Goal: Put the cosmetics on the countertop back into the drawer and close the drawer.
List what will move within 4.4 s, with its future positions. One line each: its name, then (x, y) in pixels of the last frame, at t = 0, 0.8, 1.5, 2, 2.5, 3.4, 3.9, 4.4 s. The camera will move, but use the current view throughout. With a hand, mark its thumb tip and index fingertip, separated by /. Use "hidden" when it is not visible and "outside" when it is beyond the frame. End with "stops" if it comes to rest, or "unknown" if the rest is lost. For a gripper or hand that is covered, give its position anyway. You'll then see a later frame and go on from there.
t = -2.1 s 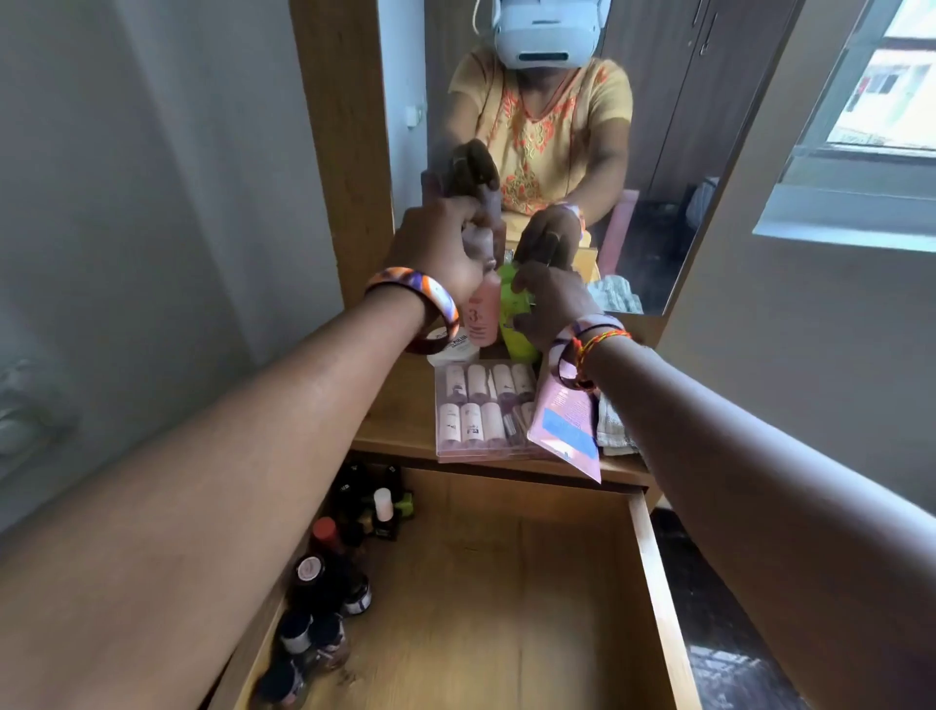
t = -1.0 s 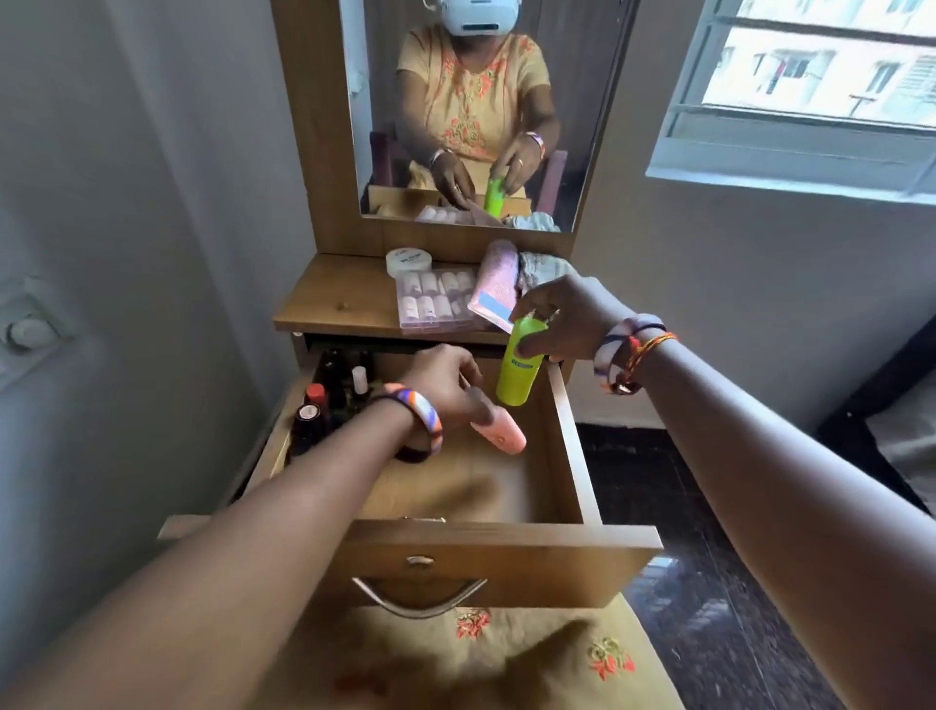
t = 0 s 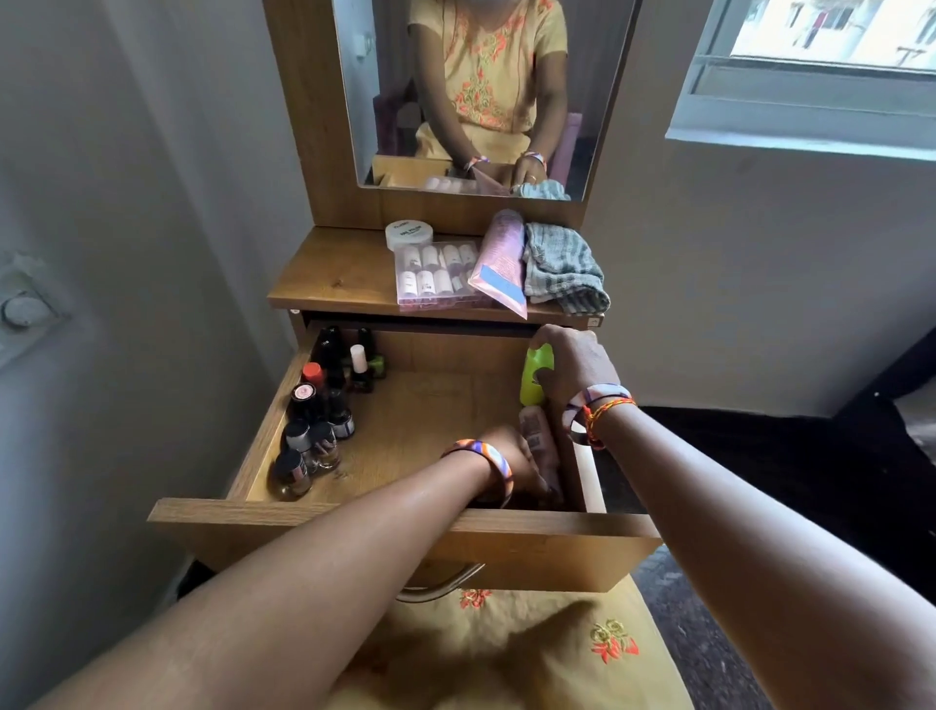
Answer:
peach-pink spray bottle: (540, 451) (542, 453) (541, 429) stops
pink tube with blue stripe: (500, 263) (500, 263) (500, 263) (503, 257) (492, 211) (441, 469) (452, 486) (442, 489)
left hand: (552, 489)/(534, 479) (547, 463)/(534, 445) (537, 436)/(533, 423) (497, 270)/(494, 288) (460, 235)/(454, 235) (446, 438)/(449, 435) unknown
right hand: (546, 370)/(533, 338) (552, 363)/(547, 343) (540, 350)/(550, 340) (542, 279)/(549, 287) (554, 251)/(561, 254) (485, 438)/(494, 448) (486, 468)/(495, 467) (476, 407)/(478, 405)

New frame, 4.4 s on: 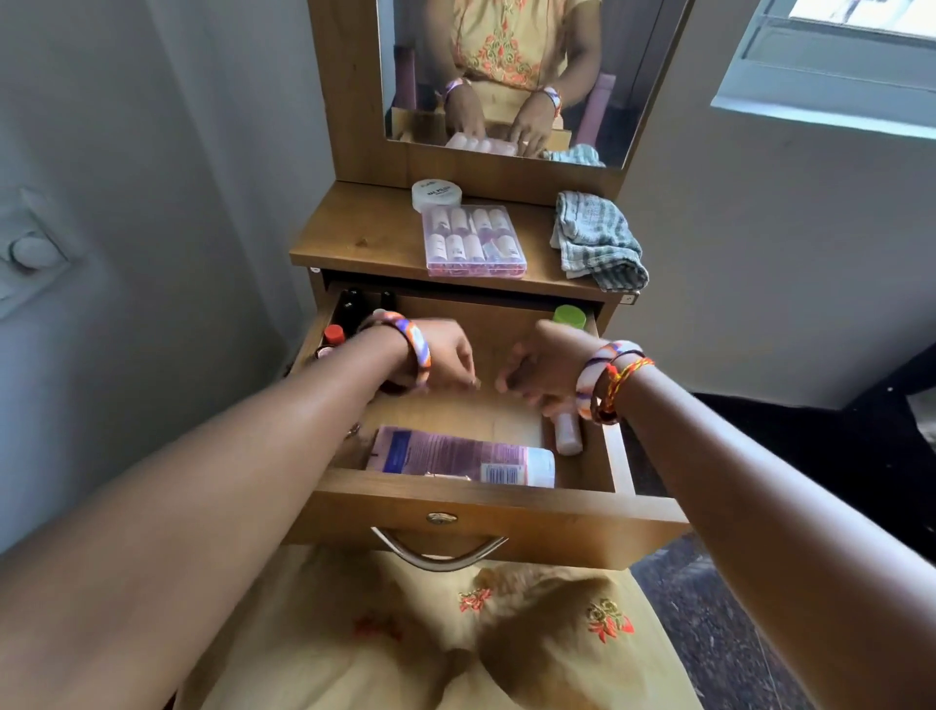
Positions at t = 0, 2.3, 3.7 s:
clear case of lipsticks: (472, 240) (514, 400) (484, 392)
left hand: (477, 384)/(468, 393) (469, 409)/(458, 411) (450, 214)/(428, 195)
right hand: (504, 382)/(505, 380) (572, 382)/(566, 388) (453, 213)/(456, 210)

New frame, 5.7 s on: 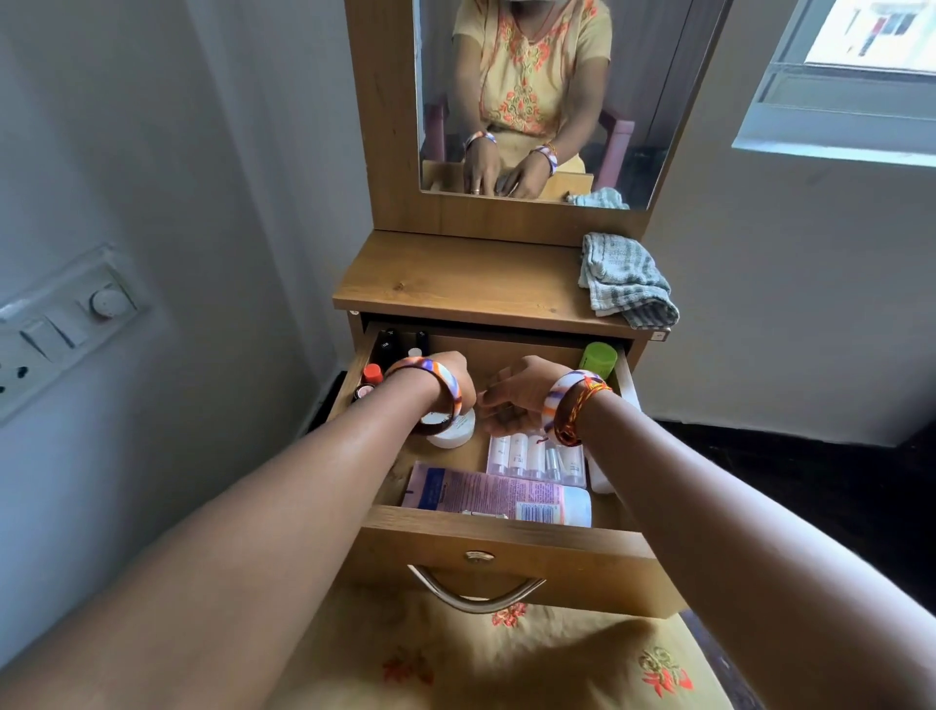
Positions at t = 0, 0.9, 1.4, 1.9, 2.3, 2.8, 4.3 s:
round white jar: (449, 426) hidden hidden hidden hidden (472, 354) hidden
wooden drawer with metal handle: (483, 501) (484, 506) (481, 506) (483, 480) (486, 454) (490, 422) (494, 349)
left hand: (454, 406)/(452, 410) (473, 531)/(476, 505) (478, 542)/(485, 496) (479, 507)/(481, 470) (486, 464)/(495, 404) (484, 409)/(483, 283) (469, 318)/(474, 262)
right hand: (481, 403)/(477, 409) (575, 503)/(579, 490) (587, 465)/(585, 447) (536, 493)/(542, 487) (516, 461)/(511, 449) (525, 408)/(519, 379) (525, 339)/(520, 299)

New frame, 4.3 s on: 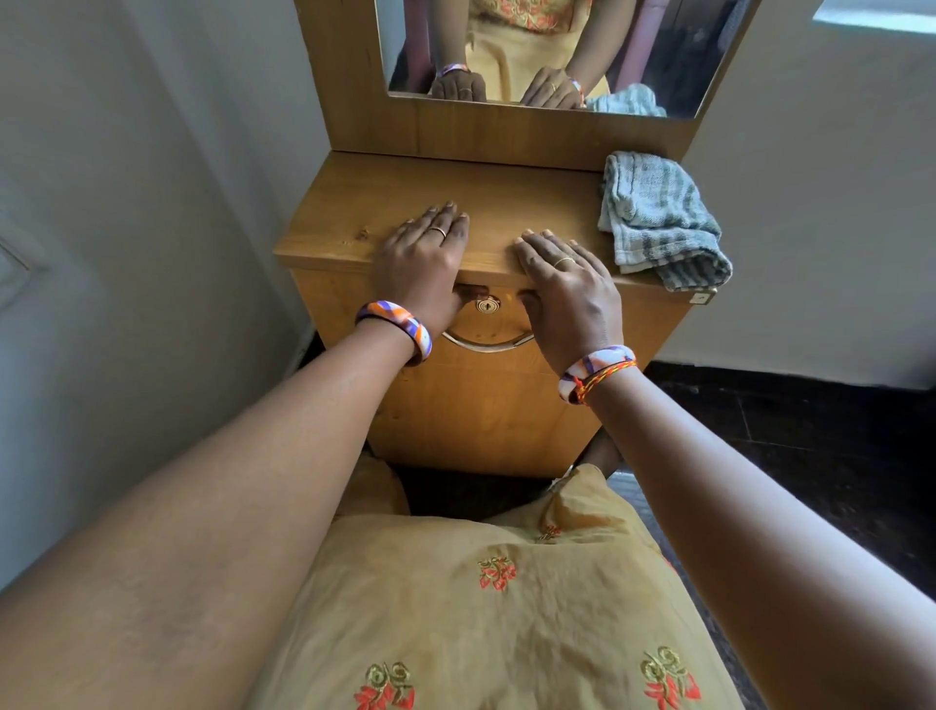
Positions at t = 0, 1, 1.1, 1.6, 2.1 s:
left hand: (456, 274)/(461, 198) (430, 303)/(448, 234) (430, 301)/(450, 235) (427, 302)/(447, 235) (504, 286)/(459, 227)

